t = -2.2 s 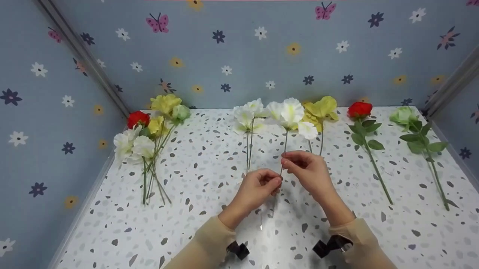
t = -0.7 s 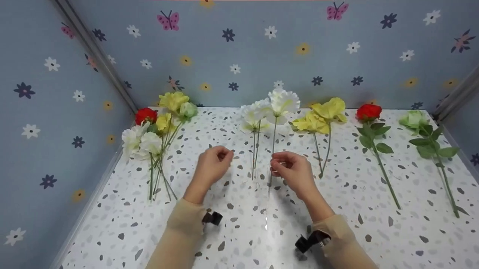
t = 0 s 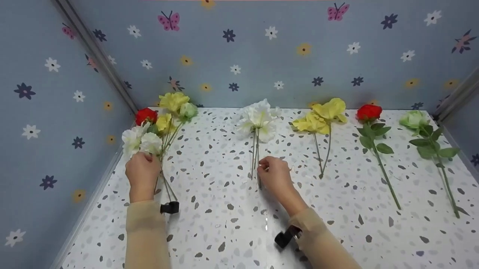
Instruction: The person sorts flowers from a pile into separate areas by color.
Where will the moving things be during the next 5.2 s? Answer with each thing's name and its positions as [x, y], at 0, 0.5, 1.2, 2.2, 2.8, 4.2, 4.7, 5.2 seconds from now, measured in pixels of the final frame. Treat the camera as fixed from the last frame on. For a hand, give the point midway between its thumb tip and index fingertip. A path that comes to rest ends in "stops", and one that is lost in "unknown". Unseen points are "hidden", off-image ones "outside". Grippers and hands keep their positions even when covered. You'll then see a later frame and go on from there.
pale green rose: [177, 132] [177, 132] [180, 115] [286, 105] [292, 118] [350, 104] [409, 109] [438, 136]
left hand: [147, 159] [149, 166] [164, 148] [270, 169] [283, 183] [222, 151] [157, 166] [162, 171]
right hand: [254, 162] [251, 165] [256, 163] [295, 151] [287, 160] [335, 142] [400, 143] [437, 164]

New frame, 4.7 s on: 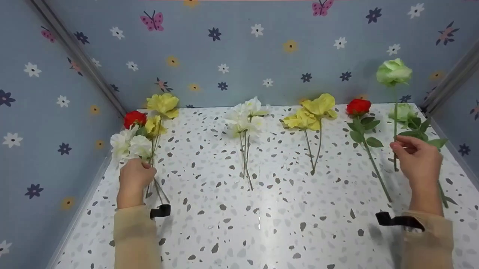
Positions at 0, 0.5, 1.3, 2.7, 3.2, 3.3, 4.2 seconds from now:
pale green rose: [396, 102] [426, 128] [429, 139] [423, 141] stops
yellow flower: [153, 141] [154, 142] [155, 137] [201, 91] [277, 117] [285, 120] [313, 122]
left hand: [146, 170] [152, 174] [151, 164] [205, 139] [269, 170] [273, 174] [281, 186]
right hand: [388, 136] [425, 156] [426, 161] [351, 134] [283, 155] [280, 158] [288, 154]

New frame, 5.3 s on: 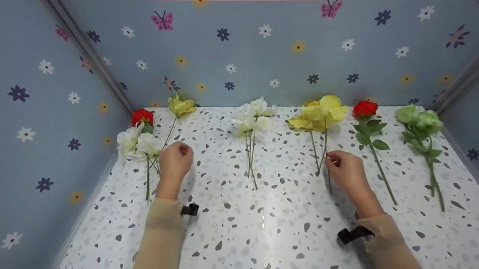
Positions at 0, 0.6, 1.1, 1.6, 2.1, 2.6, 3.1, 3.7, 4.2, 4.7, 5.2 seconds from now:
yellow flower: [174, 123] [174, 123] [170, 128] [167, 129] [191, 84] [298, 117] [300, 118] [303, 114] [312, 109] [324, 106] [323, 113]
left hand: [185, 146] [152, 156] [151, 159] [157, 155] [219, 143] [280, 183] unknown
right hand: [320, 154] [316, 159] [314, 160] [316, 157] [311, 146] [285, 158] [285, 161] [286, 160] [305, 146] [317, 132] [317, 138]

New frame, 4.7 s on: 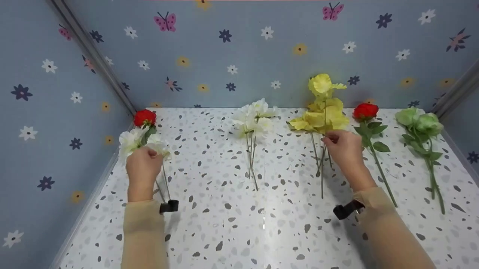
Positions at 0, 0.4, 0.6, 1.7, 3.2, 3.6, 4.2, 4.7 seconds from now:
white flower: [162, 161] [162, 161] [162, 161] [219, 119] [307, 134] [312, 133] [296, 117] [256, 112]
left hand: [155, 153] [149, 171] [154, 170] [213, 139] [286, 183] [267, 172] [148, 158] [134, 181]
right hand: [318, 134] [317, 140] [317, 141] [307, 146] [289, 159] [292, 158] [281, 138] [250, 125]

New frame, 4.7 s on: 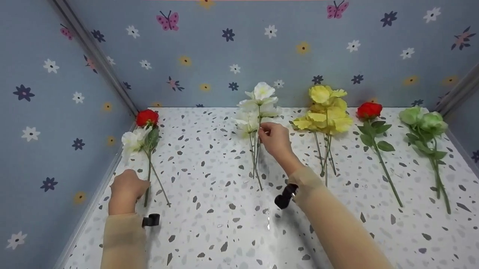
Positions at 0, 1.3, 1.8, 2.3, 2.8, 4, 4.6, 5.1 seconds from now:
red rose with leaves: [150, 142] [161, 124] [233, 88] [308, 106] [319, 111] [387, 97] [392, 131] [392, 139]
left hand: [138, 182] [160, 163] [237, 149] [295, 173] [298, 180] [262, 163] [162, 151] [145, 167]
right hand: [253, 125] [270, 141] [299, 146] [301, 148] [297, 153] [353, 140] [379, 153] [382, 159]

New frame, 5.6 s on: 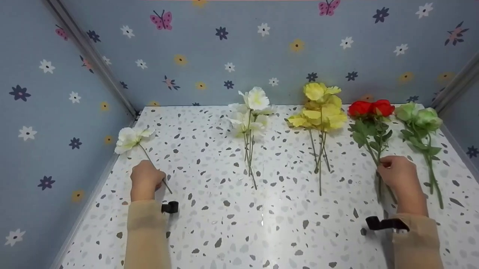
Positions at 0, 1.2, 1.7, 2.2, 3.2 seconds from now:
white flower: [139, 145] [269, 95] [306, 106] [316, 103] [254, 89]
left hand: [153, 171] [261, 162] [281, 179] [285, 183] [218, 147]
right hand: [374, 159] [291, 149] [286, 155] [290, 151] [259, 135]

